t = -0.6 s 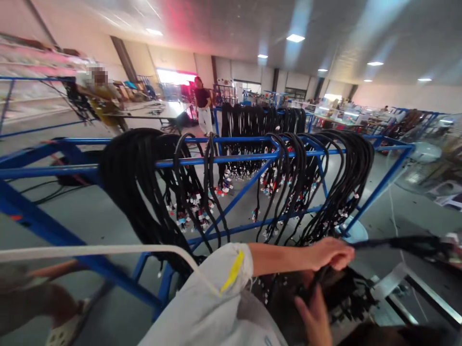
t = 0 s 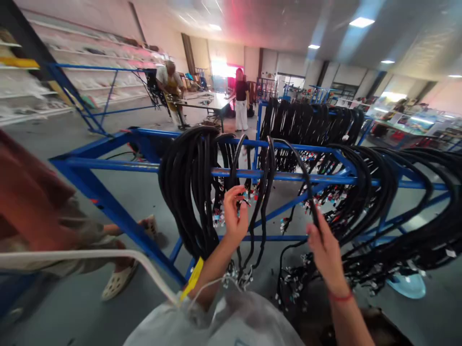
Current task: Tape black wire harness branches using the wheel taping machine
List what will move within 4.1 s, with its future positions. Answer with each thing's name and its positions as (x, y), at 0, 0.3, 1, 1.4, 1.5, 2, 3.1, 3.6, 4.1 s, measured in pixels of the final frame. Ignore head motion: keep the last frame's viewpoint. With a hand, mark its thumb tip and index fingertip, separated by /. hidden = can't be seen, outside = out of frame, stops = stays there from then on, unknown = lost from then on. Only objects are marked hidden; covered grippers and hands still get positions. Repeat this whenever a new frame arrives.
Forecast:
black wire harness: (306, 181) (266, 178) (272, 182) (252, 182) (255, 181) (266, 185) stops
black wire harness: hidden hidden hidden (378, 174) (348, 155) (329, 163) (280, 185) (273, 176) (294, 194)
left hand: (249, 205)/(246, 190) (262, 179)/(271, 187) (269, 207)/(272, 209) (250, 210)/(249, 221) (252, 208)/(252, 218) (292, 242)/(298, 224) (275, 216)/(279, 234) (278, 196)/(283, 212) (298, 217)/(305, 234)
right hand: (309, 228)/(310, 209) (266, 215)/(260, 198) (347, 199)/(367, 186) (367, 186)/(374, 162) (346, 168)/(348, 148) (329, 174)/(327, 157) (382, 157)/(377, 156) (379, 157)/(378, 153) (382, 169)/(382, 163)

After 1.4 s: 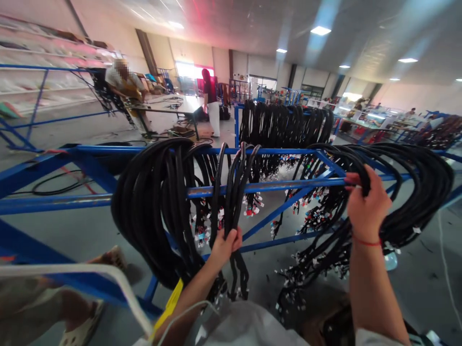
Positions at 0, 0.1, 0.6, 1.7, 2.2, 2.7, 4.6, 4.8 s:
black wire harness: (239, 195) (242, 194) (254, 196) stops
black wire harness: (362, 175) (333, 158) (316, 167) (271, 200) (263, 193) (286, 204) (309, 314) (304, 331)
left hand: (240, 230)/(241, 240) (242, 227)/(243, 236) (290, 257)/(294, 237) (271, 238)/(277, 255) (273, 218)/(280, 233) (294, 230)/(302, 245) (316, 329)/(293, 332) (305, 335)/(286, 341)
right hand: (353, 187)/(357, 163) (332, 171)/(331, 151) (317, 178)/(313, 161) (359, 155)/(355, 155) (357, 156)/(354, 152) (361, 167)/(360, 162) unknown

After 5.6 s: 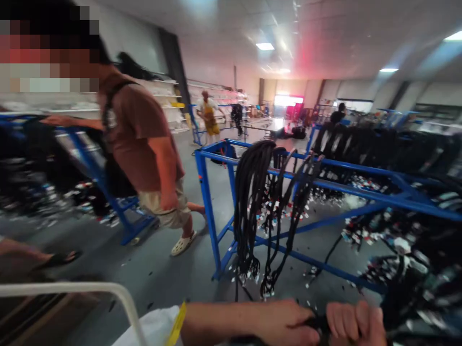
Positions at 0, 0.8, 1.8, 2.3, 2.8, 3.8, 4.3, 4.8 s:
black wire harness: (320, 325) hidden outside outside outside outside outside hidden

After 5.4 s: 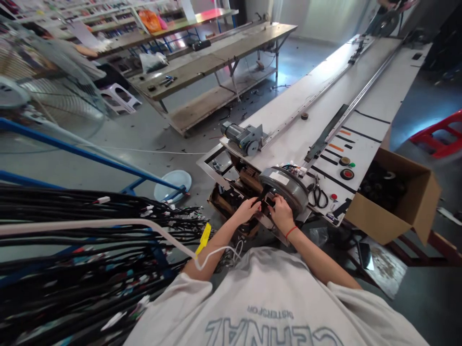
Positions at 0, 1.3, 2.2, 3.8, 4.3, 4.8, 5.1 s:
black wire harness: (263, 201) (263, 200) (263, 211) hidden (259, 208) (256, 219) (262, 220)
left hand: (262, 202)/(260, 208) (262, 206)/(263, 211) (267, 213)/(268, 215) unknown
right hand: (271, 206)/(271, 201) (272, 203)/(269, 201) (262, 200)/(265, 207) (303, 147)/(310, 155) (337, 160)/(334, 155) (347, 172)/(351, 167) (344, 173)/(349, 168)

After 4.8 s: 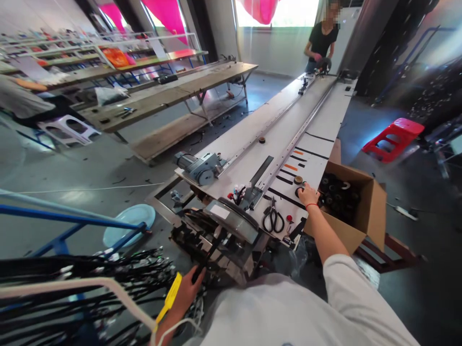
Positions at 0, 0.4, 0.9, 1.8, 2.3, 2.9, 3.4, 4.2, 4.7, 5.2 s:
black wire harness: (204, 261) (209, 262) (222, 243) (218, 243) (217, 241) (213, 244) (214, 241) (209, 264) (214, 254) (215, 249)
left hand: (205, 268)/(205, 269) (203, 266)/(210, 277) (223, 241)/(222, 253) (216, 246)/(215, 261) (215, 246)/(217, 258) (211, 247)/(215, 258) (210, 245)/(216, 254) (199, 266)/(205, 280) (213, 245)/(219, 254) (216, 242)/(217, 257)
right hand: (300, 190)/(305, 185) (297, 192)/(302, 187) (287, 217)/(301, 213) (286, 214)/(305, 217) stops

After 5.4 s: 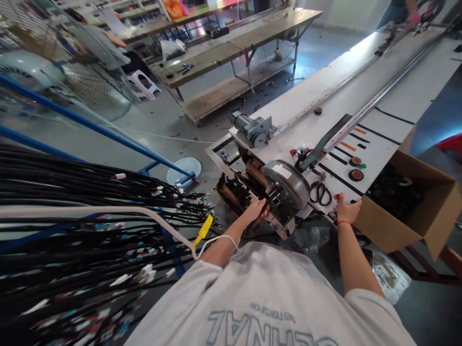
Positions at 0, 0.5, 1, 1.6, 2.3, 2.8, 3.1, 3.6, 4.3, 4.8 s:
black wire harness: (266, 204) (268, 204) (260, 212) (266, 205) (267, 204) (263, 208) (264, 205) (270, 204) (257, 212) (254, 213)
left hand: (268, 197)/(268, 210) (267, 200)/(269, 212) (256, 217)/(254, 225) (263, 205)/(263, 214) (265, 206)/(266, 214) (263, 217)/(261, 220) (262, 211)/(261, 215) (267, 202)/(265, 212) (257, 218)/(252, 222) (257, 217)/(254, 222)

